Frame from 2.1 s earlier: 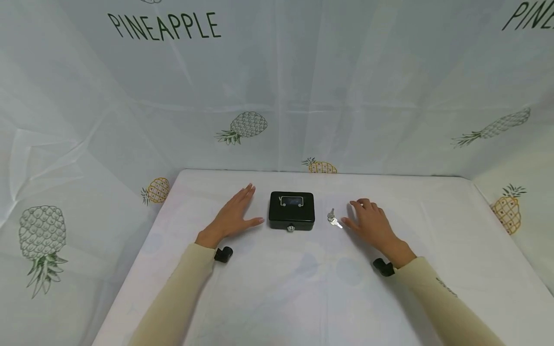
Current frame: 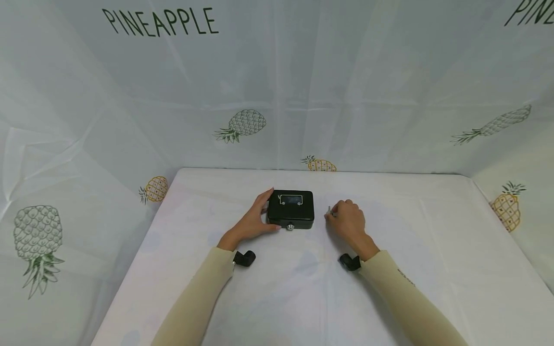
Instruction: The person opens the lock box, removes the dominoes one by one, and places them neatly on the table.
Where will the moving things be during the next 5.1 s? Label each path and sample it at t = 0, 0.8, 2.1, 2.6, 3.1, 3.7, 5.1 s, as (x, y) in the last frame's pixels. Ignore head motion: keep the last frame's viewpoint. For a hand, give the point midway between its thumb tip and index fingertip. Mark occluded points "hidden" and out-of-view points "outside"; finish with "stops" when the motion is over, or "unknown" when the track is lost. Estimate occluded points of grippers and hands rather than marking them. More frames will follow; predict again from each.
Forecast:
silver keys on a ring: (329, 211) (328, 210) (328, 213) (329, 215) (327, 218) (316, 224) (298, 227)
right hand: (334, 217) (334, 215) (336, 219) (336, 220) (334, 224) (320, 228) (300, 233)

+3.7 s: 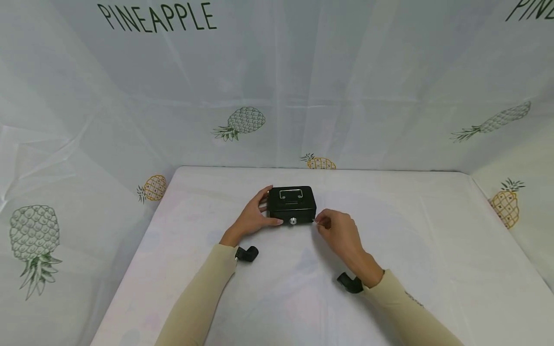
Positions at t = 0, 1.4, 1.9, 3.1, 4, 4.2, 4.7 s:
silver keys on a ring: (316, 222) (297, 226) (297, 224) hidden (292, 222) (293, 223) (294, 232)
right hand: (320, 227) (300, 231) (299, 230) (297, 223) (293, 229) stops

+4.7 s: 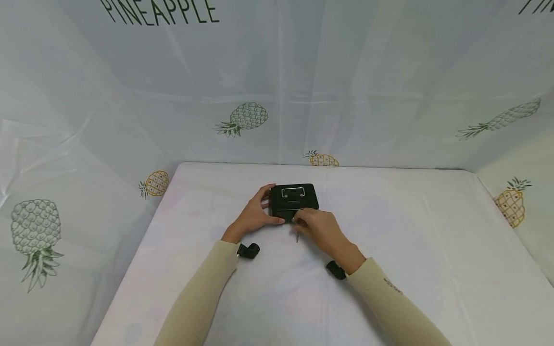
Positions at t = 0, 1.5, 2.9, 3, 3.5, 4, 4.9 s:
right hand: (296, 229) (301, 231) (309, 206) (308, 206) (307, 207) (307, 205) (307, 201)

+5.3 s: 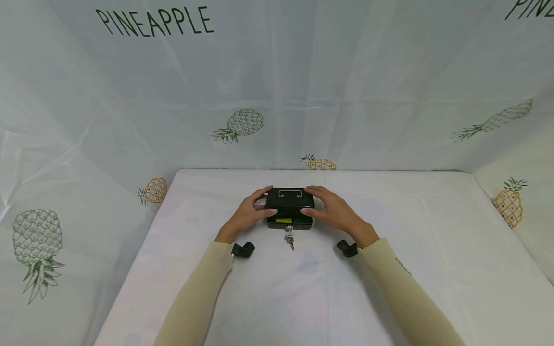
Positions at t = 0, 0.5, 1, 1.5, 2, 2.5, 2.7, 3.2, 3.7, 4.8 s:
right hand: (305, 202) (306, 198) (306, 196) (307, 193) (307, 190) (310, 191) (310, 190) (313, 186) stops

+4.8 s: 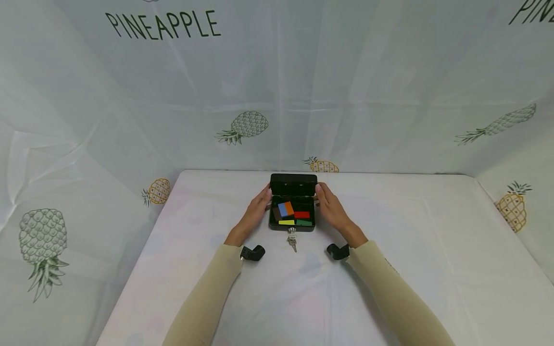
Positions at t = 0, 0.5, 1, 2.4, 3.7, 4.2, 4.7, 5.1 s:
left hand: (271, 187) (273, 190) (277, 197) (276, 209) stops
right hand: (317, 184) (313, 188) (313, 189) (306, 212) (305, 216) (304, 215) (306, 212) (313, 208)

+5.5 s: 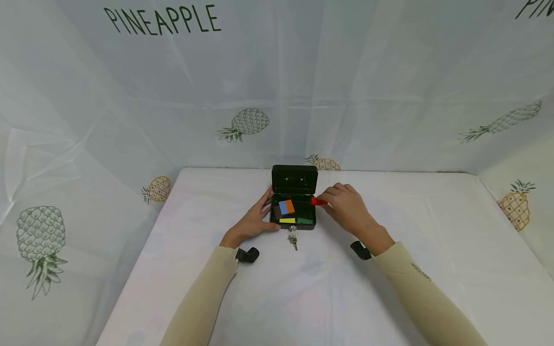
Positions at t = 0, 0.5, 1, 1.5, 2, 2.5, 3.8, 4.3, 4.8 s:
red domino: (319, 201) (335, 199) (347, 197) stops
right hand: (324, 205) (342, 203) (354, 201) (356, 199) (356, 200) (346, 198) (295, 209) (291, 210) (290, 212)

